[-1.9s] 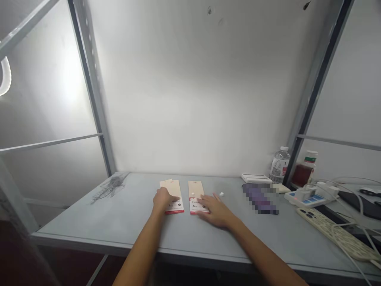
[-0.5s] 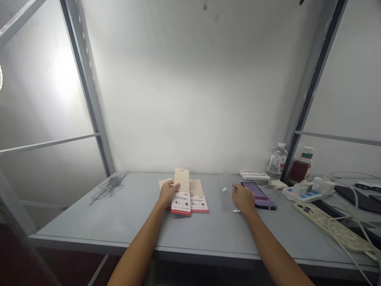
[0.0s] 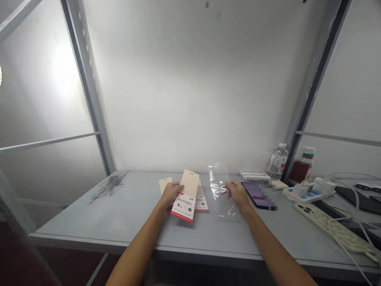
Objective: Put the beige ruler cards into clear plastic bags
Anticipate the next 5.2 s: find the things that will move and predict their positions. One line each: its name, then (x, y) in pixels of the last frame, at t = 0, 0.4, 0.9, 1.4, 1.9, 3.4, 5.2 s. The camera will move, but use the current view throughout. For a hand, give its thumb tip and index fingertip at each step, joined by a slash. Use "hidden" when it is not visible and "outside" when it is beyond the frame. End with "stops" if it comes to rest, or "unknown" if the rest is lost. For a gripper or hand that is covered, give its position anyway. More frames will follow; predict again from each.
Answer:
beige ruler card with red and white label: (186, 195) (194, 206) (195, 203) (194, 198) (197, 202) (194, 197) (202, 197)
clear plastic bag with white snap: (222, 192) (221, 202) (220, 200) (220, 198) (223, 199) (215, 198) (209, 199)
left hand: (186, 186)/(184, 189) (194, 194)/(191, 199) (191, 194)/(191, 198) (191, 188)/(193, 192) (193, 190)/(196, 192) (191, 186)/(192, 189) (197, 189)/(201, 196)
right hand: (225, 183)/(228, 187) (219, 184)/(223, 191) (219, 185)/(222, 191) (222, 183)/(226, 191) (223, 184)/(227, 191) (217, 190)/(209, 181) (209, 190)/(206, 201)

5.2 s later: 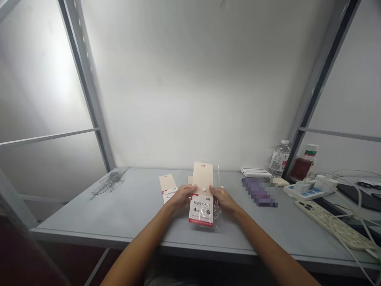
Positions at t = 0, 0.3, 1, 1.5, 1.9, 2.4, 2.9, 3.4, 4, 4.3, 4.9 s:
beige ruler card with red and white label: (202, 194) (205, 195) (208, 198) (205, 193) (207, 191) (204, 195) (205, 196) (205, 196) (198, 188) (198, 183) (203, 204)
clear plastic bag with white snap: (209, 196) (209, 195) (209, 197) (204, 193) (207, 190) (204, 195) (205, 196) (205, 196) (198, 188) (198, 183) (203, 204)
right hand: (210, 187)/(206, 198) (210, 187)/(203, 193) (206, 193)/(202, 195) (205, 193)/(202, 197) (206, 191)/(203, 195) (204, 195)/(200, 199) (204, 196)/(200, 199) (204, 197)/(200, 200) (202, 199)/(200, 203) (202, 199)/(200, 192) (220, 185)/(221, 186)

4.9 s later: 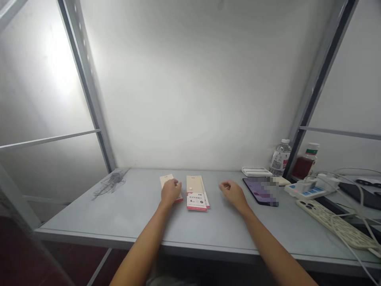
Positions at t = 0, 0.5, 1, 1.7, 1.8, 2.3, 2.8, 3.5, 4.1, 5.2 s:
beige ruler card with red and white label: (170, 188) (172, 190) (173, 186) (195, 191) (195, 191) (196, 194) (194, 192) (197, 191) (194, 187) (195, 184)
clear plastic bag with white snap: (228, 190) (228, 190) (229, 190) (215, 181) (215, 181) (215, 186) (214, 181) (218, 185) (212, 190) (211, 186)
left hand: (181, 183)/(179, 184) (178, 193)/(165, 189) (175, 185)/(168, 185) (193, 187)/(195, 189) (192, 186)/(194, 188) (194, 188)/(197, 189) (192, 186)/(196, 185) (195, 186)/(198, 185) (191, 183)/(194, 183) (190, 180)/(193, 181)
right hand: (221, 185)/(222, 186) (225, 193)/(237, 188) (226, 184)/(227, 183) (219, 184)/(218, 171) (219, 184)/(217, 172) (220, 185)/(215, 172) (219, 185)/(215, 172) (220, 181)/(223, 169) (214, 185)/(211, 174) (217, 181)/(207, 180)

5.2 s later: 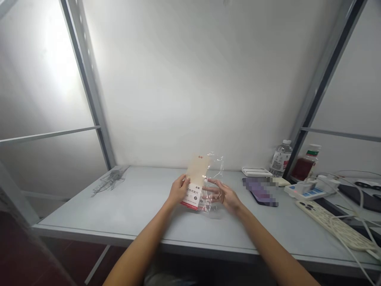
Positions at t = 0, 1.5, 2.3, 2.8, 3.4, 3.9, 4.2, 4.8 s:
beige ruler card with red and white label: (195, 183) (201, 185) (203, 190) (206, 192) (207, 195) (209, 192) (207, 195) (206, 198)
clear plastic bag with white snap: (211, 185) (211, 188) (209, 191) (207, 192) (207, 193) (208, 191) (207, 194) (206, 197)
left hand: (190, 178)/(193, 180) (195, 182)/(197, 176) (199, 188)/(198, 191) (200, 191)/(195, 193) (200, 190)/(194, 194) (195, 183)/(198, 190) (202, 193)/(200, 197) (202, 192)/(200, 198)
right hand: (217, 180)/(207, 180) (207, 189)/(202, 191) (208, 191)/(203, 193) (206, 194)/(201, 194) (205, 197)/(199, 194) (207, 193)/(202, 192) (205, 197)/(200, 195) (204, 204)/(198, 197)

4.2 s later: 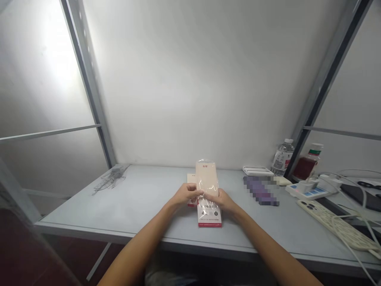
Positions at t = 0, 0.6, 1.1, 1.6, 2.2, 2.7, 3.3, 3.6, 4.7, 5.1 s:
beige ruler card with red and white label: (208, 194) (206, 197) (207, 196) (205, 196) (199, 185) (199, 192) (198, 193) (197, 190) stops
clear plastic bag with white snap: (208, 193) (206, 196) (207, 196) (205, 196) (199, 185) (199, 192) (198, 193) (197, 190) stops
left hand: (203, 192)/(201, 196) (203, 191)/(201, 196) (202, 190)/(200, 197) (203, 190)/(202, 195) (193, 179)/(192, 186) (194, 188)/(189, 182) (194, 186)/(188, 179) (193, 183)/(189, 179) (184, 178)/(183, 187) (195, 189)/(189, 195)
right hand: (205, 196)/(200, 194) (204, 203)/(199, 195) (205, 203)/(199, 195) (204, 203)/(199, 194) (204, 196)/(200, 198) (203, 195)/(202, 192) (206, 201)/(206, 183) (205, 213)/(202, 187) (213, 186)/(212, 190) (210, 191)/(209, 196)

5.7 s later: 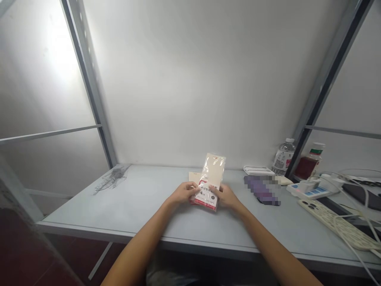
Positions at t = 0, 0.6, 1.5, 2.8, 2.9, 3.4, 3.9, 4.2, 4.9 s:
beige ruler card with red and white label: (209, 183) (209, 191) (207, 197) (205, 198) (205, 198) (205, 198) (205, 198) (204, 197) (208, 190)
clear plastic bag with white snap: (209, 183) (209, 191) (207, 197) (205, 198) (205, 198) (205, 198) (205, 198) (204, 197) (208, 189)
left hand: (201, 188)/(199, 190) (200, 194)/(202, 184) (200, 195)/(199, 200) (198, 196)/(199, 198) (198, 196)/(199, 198) (198, 196)/(199, 198) (199, 196)/(199, 199) (198, 195)/(198, 199) (197, 184)/(197, 189)
right hand: (210, 186)/(207, 188) (207, 193)/(203, 191) (210, 203)/(205, 202) (207, 204)/(204, 204) (207, 204)/(204, 204) (206, 204)/(204, 204) (205, 202)/(204, 205) (206, 204)/(204, 205) (207, 194)/(205, 193)

